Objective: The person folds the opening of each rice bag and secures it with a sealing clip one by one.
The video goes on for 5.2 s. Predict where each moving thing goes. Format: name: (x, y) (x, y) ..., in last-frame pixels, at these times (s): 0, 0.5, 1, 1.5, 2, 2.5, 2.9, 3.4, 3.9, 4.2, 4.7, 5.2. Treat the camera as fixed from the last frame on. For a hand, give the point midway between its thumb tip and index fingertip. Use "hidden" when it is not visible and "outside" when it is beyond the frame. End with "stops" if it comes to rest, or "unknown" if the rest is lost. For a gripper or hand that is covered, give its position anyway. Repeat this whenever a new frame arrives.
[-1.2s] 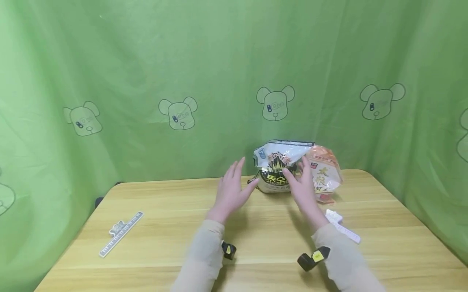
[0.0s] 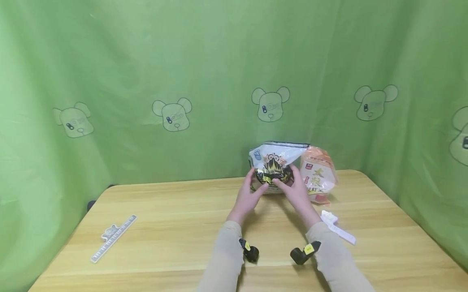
white, black and yellow rice bag: (273, 167) (273, 168) (271, 169) (265, 171) (259, 173) (250, 175) (242, 176) (232, 180) stops
left hand: (272, 174) (271, 174) (269, 173) (257, 171) (253, 173) (246, 176) (237, 179) (228, 185) (224, 187) (224, 186) stops
right hand: (293, 169) (293, 171) (291, 172) (287, 173) (284, 175) (276, 179) (269, 184) (259, 192) (252, 199) (259, 182) (260, 174) (254, 181)

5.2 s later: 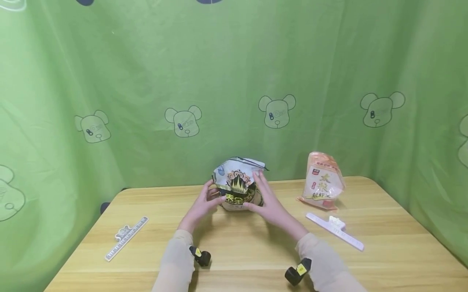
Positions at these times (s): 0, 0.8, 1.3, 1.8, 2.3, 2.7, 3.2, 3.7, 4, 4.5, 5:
white, black and yellow rice bag: (238, 185) (236, 186) (227, 189) (218, 194) (209, 200) (201, 204) (193, 206) (189, 206) stops
left hand: (230, 187) (231, 187) (222, 193) (212, 200) (201, 208) (193, 212) (184, 211) (178, 209) (178, 208) (173, 196) (179, 186)
right hand: (260, 185) (253, 195) (245, 202) (237, 209) (229, 217) (221, 221) (209, 225) (206, 222) (210, 215) (225, 195) (211, 167)

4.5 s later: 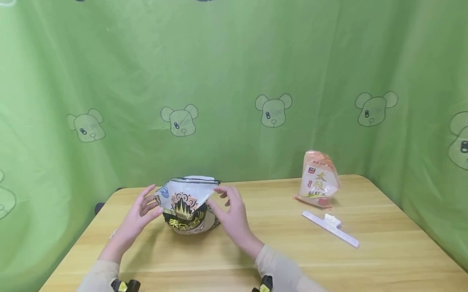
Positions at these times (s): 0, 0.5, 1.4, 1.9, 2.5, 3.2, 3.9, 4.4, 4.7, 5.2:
left hand: (170, 196) (176, 186) (172, 189) (172, 192) (180, 186) (187, 183) (175, 191) (178, 189) (184, 185) (183, 185)
right hand: (222, 194) (208, 166) (180, 183) (181, 184) (182, 184) (186, 179) stops

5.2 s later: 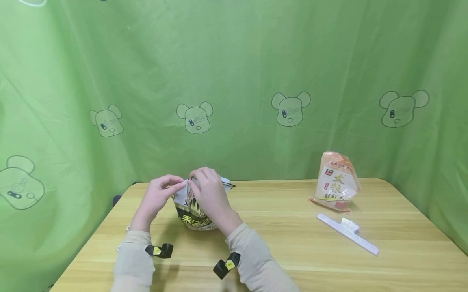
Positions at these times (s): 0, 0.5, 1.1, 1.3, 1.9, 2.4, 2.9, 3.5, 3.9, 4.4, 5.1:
left hand: (197, 182) (191, 188) (187, 190) (186, 190) (167, 187) (154, 200) (154, 209) (154, 219) (153, 221) (154, 217) (156, 214)

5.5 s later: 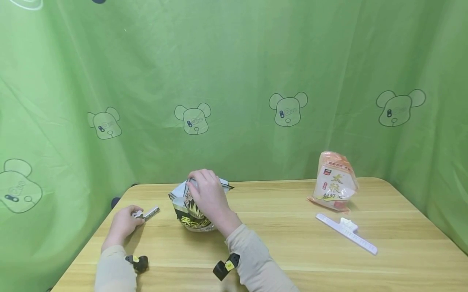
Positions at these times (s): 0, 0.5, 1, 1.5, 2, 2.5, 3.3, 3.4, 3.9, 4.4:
white sealing clip with ruler markings: (142, 217) (143, 212) (144, 209) (146, 204) (148, 200) (150, 200) (154, 204) (154, 204) (156, 206) (162, 205)
left hand: (155, 214) (156, 210) (159, 205) (159, 198) (160, 193) (160, 194) (162, 199) (163, 199) (166, 201) (172, 200)

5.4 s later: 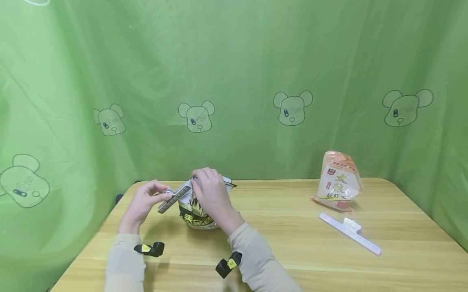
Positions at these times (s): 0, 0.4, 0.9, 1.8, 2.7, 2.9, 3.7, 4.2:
white sealing clip with ruler markings: (173, 198) (173, 197) (171, 195) (159, 203) (161, 203) (161, 202) (169, 199) (173, 197)
left hand: (182, 192) (183, 191) (181, 191) (170, 198) (171, 198) (171, 198) (179, 195) (182, 193)

